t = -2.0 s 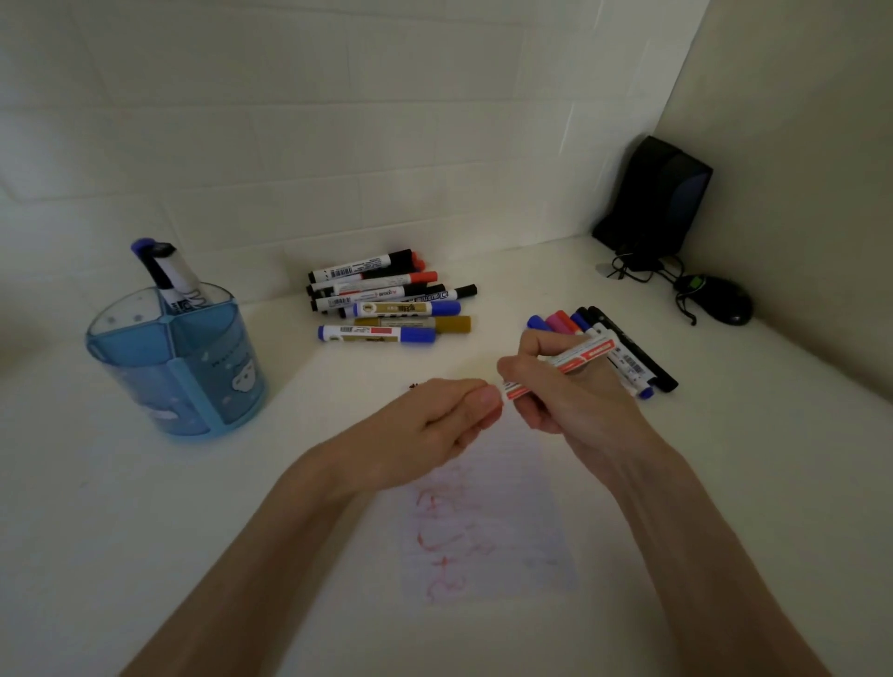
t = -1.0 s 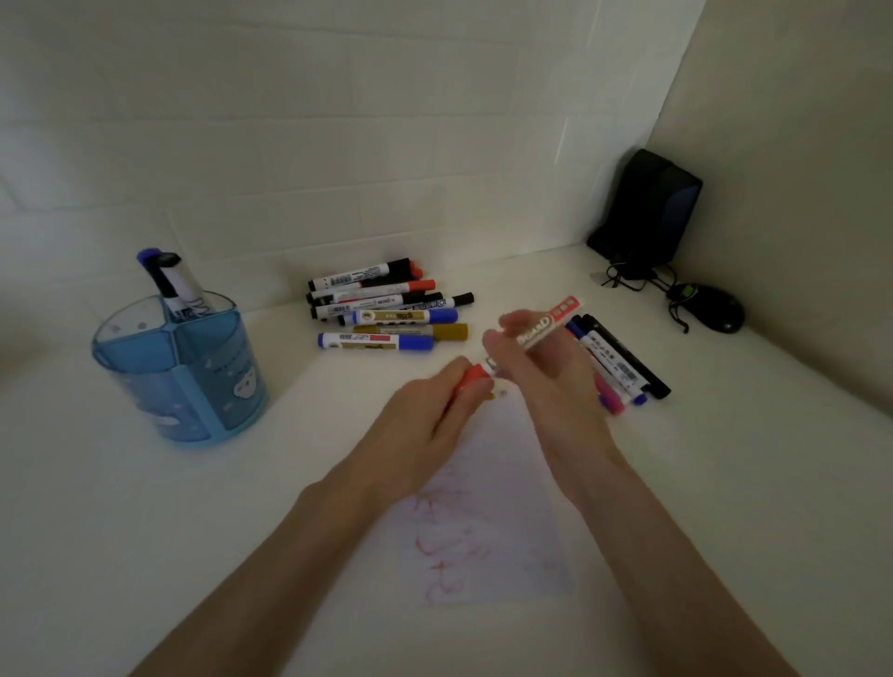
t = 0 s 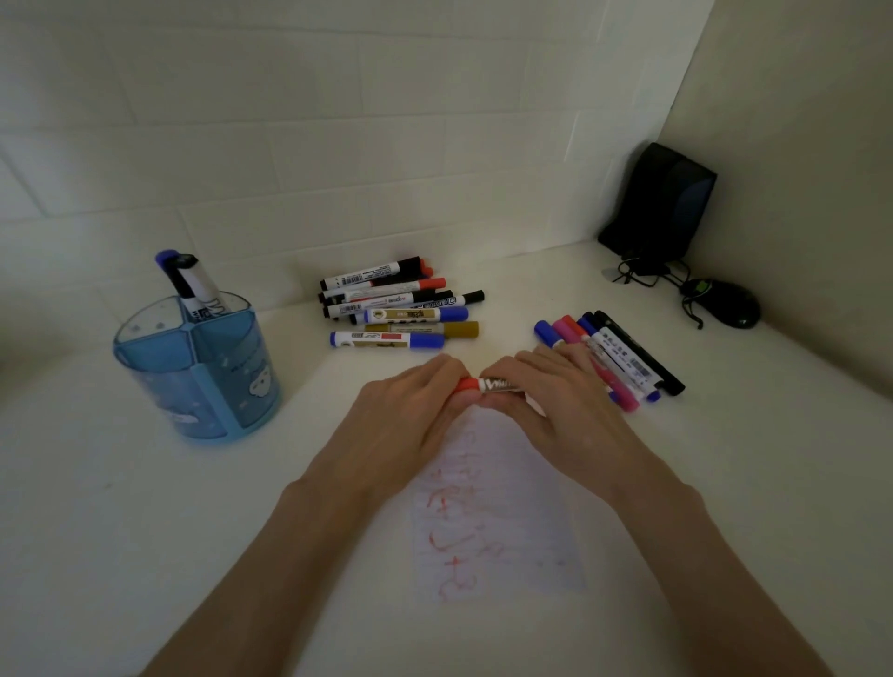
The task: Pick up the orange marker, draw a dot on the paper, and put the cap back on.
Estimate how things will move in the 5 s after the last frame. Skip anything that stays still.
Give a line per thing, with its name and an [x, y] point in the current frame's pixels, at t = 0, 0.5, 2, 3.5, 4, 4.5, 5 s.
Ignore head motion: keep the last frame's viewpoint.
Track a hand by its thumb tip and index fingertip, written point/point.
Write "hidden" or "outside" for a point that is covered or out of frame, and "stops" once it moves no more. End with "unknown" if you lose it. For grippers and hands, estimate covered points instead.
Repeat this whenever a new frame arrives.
orange-capped white marker: [497, 385] [506, 384] [521, 352] [556, 357] [554, 361] [548, 364] [502, 357]
left hand: [479, 390]/[467, 391] [481, 380]/[472, 418] [484, 374]/[489, 401] [514, 399]/[507, 411] [513, 402]/[503, 415] [501, 397]/[508, 410] [478, 384]/[474, 380]
right hand: [484, 390]/[486, 384] [500, 387]/[494, 374] [560, 303]/[540, 339] [513, 365]/[529, 375] [514, 367]/[535, 379] [500, 361]/[521, 381] [505, 345]/[587, 270]

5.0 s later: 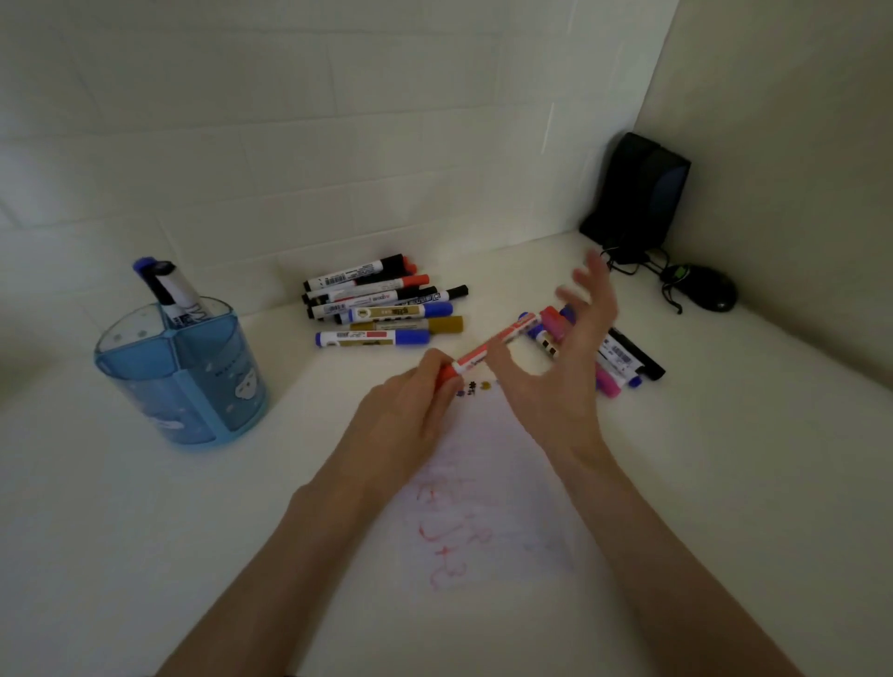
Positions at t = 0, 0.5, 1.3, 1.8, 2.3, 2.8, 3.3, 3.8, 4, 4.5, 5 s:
orange-capped white marker: [484, 349] [460, 385] [466, 382] [466, 384] [464, 392] [456, 383] [458, 382] [456, 385] [450, 387] [443, 389] [452, 381]
left hand: [462, 377]/[458, 373] [443, 417]/[441, 370] [440, 394]/[433, 378] [439, 396]/[438, 375] [461, 410]/[441, 398] [447, 408]/[436, 383] [438, 403]/[430, 388] [437, 405]/[429, 390] [431, 412]/[429, 386] [431, 411]/[430, 381] [444, 412]/[434, 379]
right hand: [486, 338]/[563, 261] [463, 389]/[460, 386] [470, 384]/[465, 382] [471, 385]/[467, 379] [467, 384]/[469, 389] [462, 381]/[456, 377] [456, 384]/[457, 371] [455, 399]/[460, 369] [457, 383]/[464, 377] [447, 392]/[456, 383] [464, 381]/[451, 372]

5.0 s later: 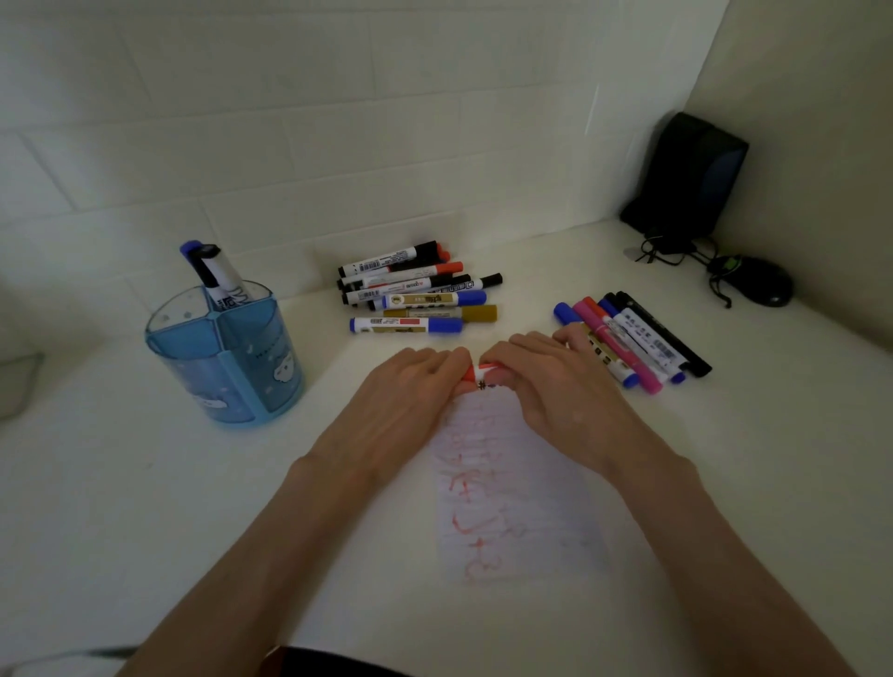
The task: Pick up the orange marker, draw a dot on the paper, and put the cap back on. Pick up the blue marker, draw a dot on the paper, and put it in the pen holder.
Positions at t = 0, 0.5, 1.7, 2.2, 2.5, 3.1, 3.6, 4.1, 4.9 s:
orange-capped white marker: [488, 371] [499, 375] [508, 405] [460, 337] [503, 325] [573, 338] [556, 317] stops
blue-capped white marker: [405, 325] [405, 325] [405, 325] [405, 325] [409, 323] [418, 324] [471, 347] [484, 340] [607, 321]
scribbled sheet of paper: [513, 473] [513, 473] [512, 460] [513, 448] stops
left hand: [477, 403]/[468, 369] [482, 381]/[465, 374] [481, 416]/[492, 347] [430, 337]/[423, 325] [404, 332]/[400, 304] [421, 331]/[413, 320] [473, 334]/[477, 338] [450, 348]/[452, 310] [473, 380]/[478, 374]
right hand: [499, 372]/[486, 362] [494, 395]/[491, 367] [486, 403]/[522, 396] [495, 352]/[483, 322] [549, 335]/[537, 317] [589, 361]/[599, 333] [486, 328]/[468, 324] [514, 340]/[497, 324] [577, 303]/[578, 317]

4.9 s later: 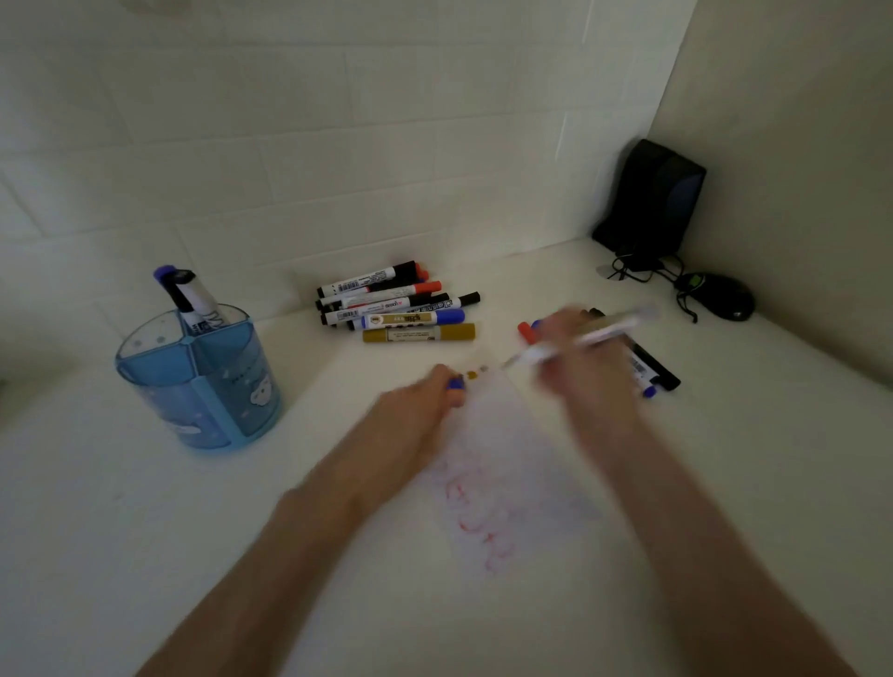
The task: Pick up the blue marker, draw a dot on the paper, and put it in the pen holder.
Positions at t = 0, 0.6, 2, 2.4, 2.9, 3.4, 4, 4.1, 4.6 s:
blue-capped white marker: [579, 339] [552, 353] [543, 358] [538, 360] [566, 347] [494, 367] [483, 385] [482, 384] [453, 372]
left hand: [451, 398]/[456, 392] [483, 471]/[472, 397] [492, 481]/[482, 403] [492, 484]/[485, 403] [465, 418]/[456, 386] [441, 389]/[453, 377] [433, 391]/[446, 374] [427, 389]/[442, 373] [419, 376]/[413, 349]
right hand: [550, 321]/[552, 335] [504, 356]/[509, 342] [503, 366]/[518, 384] [499, 368]/[517, 388] [522, 344]/[530, 347] [466, 372]/[475, 365] [508, 359]/[505, 383] [506, 365]/[507, 391] [475, 343]/[473, 379]

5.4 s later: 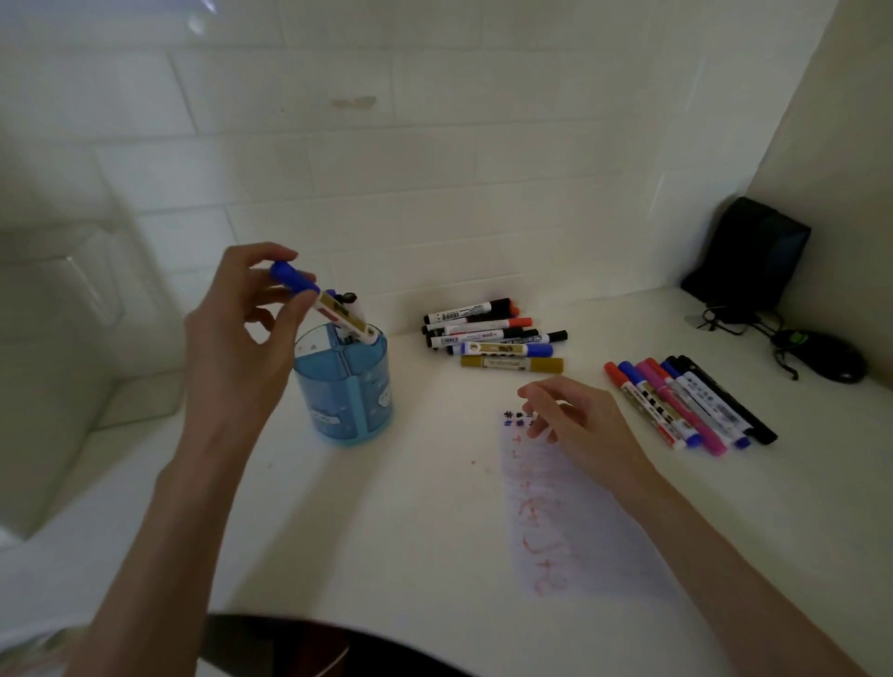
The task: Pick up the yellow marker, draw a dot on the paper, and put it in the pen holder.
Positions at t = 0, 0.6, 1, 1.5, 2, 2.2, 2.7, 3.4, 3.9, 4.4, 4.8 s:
blue-capped white marker: [325, 303] [357, 356] stops
yellow marker: [512, 363] [512, 363] [522, 371] [582, 369] [661, 372] [655, 386] [651, 392] [638, 395] [640, 394] [670, 387] [630, 382]
scribbled sheet of paper: [582, 498] [582, 498] [582, 498] [582, 498] [582, 498] [582, 498] [582, 498] [582, 498] [582, 498] [597, 485] [594, 488]
left hand: [313, 291]/[289, 255] [346, 341]/[334, 286] [485, 377]/[508, 367] [554, 406]/[548, 396] [553, 421]/[557, 418] [594, 470]/[588, 430] [606, 488]/[597, 432] [605, 485]/[596, 432] [605, 487]/[597, 431] [579, 445]/[569, 414] [538, 411]/[536, 385]
right hand: [531, 387]/[520, 394] [581, 393]/[575, 378] [522, 380]/[524, 355] [559, 364]/[559, 381] [634, 364]/[626, 364] [616, 378]/[621, 389] [614, 393]/[633, 410] [601, 398]/[625, 415] [603, 396]/[626, 412] [625, 370]/[638, 384] [612, 369]/[596, 378]

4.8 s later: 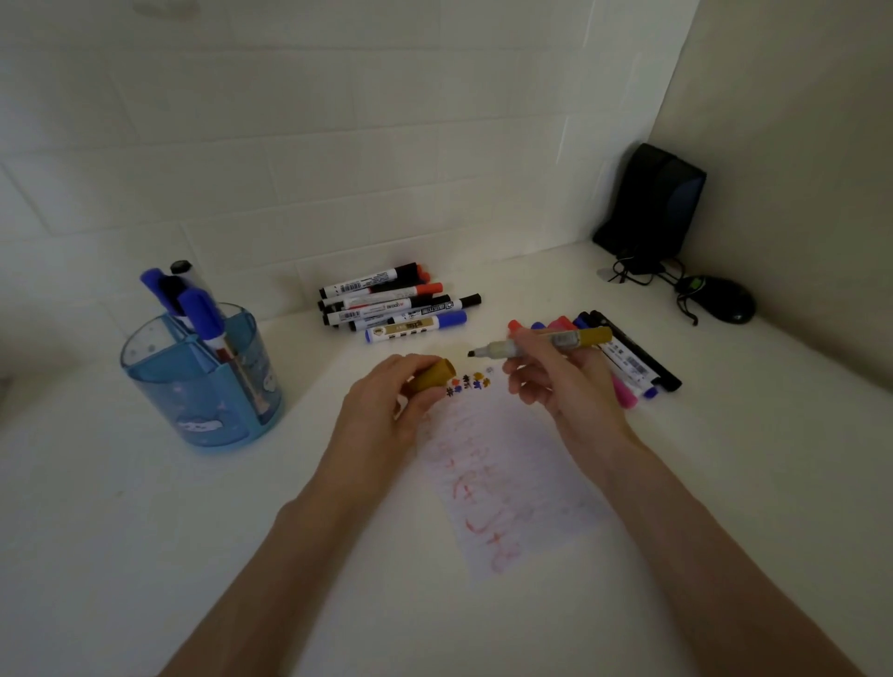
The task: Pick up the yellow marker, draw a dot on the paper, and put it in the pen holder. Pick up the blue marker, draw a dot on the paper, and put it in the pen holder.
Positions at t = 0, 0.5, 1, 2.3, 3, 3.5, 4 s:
yellow marker: [541, 343] [490, 366] [482, 381] [198, 317] [237, 352] stops
blue-capped white marker: [416, 327] [416, 327] [416, 327] [416, 327] [415, 325] [451, 344] [492, 344]
scribbled sheet of paper: [504, 465] [504, 465] [504, 465] [504, 465] [476, 468] [473, 477] [473, 477]
left hand: [443, 386]/[442, 357] [440, 383]/[442, 368] [430, 384]/[441, 365] [191, 300]/[161, 257] [387, 337]/[391, 297] [433, 346]/[435, 330] [461, 386]/[469, 375]
right hand: [519, 332]/[505, 343] [483, 359]/[474, 355] [497, 355]/[464, 364] [467, 372]/[462, 367] [474, 400]/[482, 370] [471, 376]/[473, 327] [471, 353]/[472, 345]

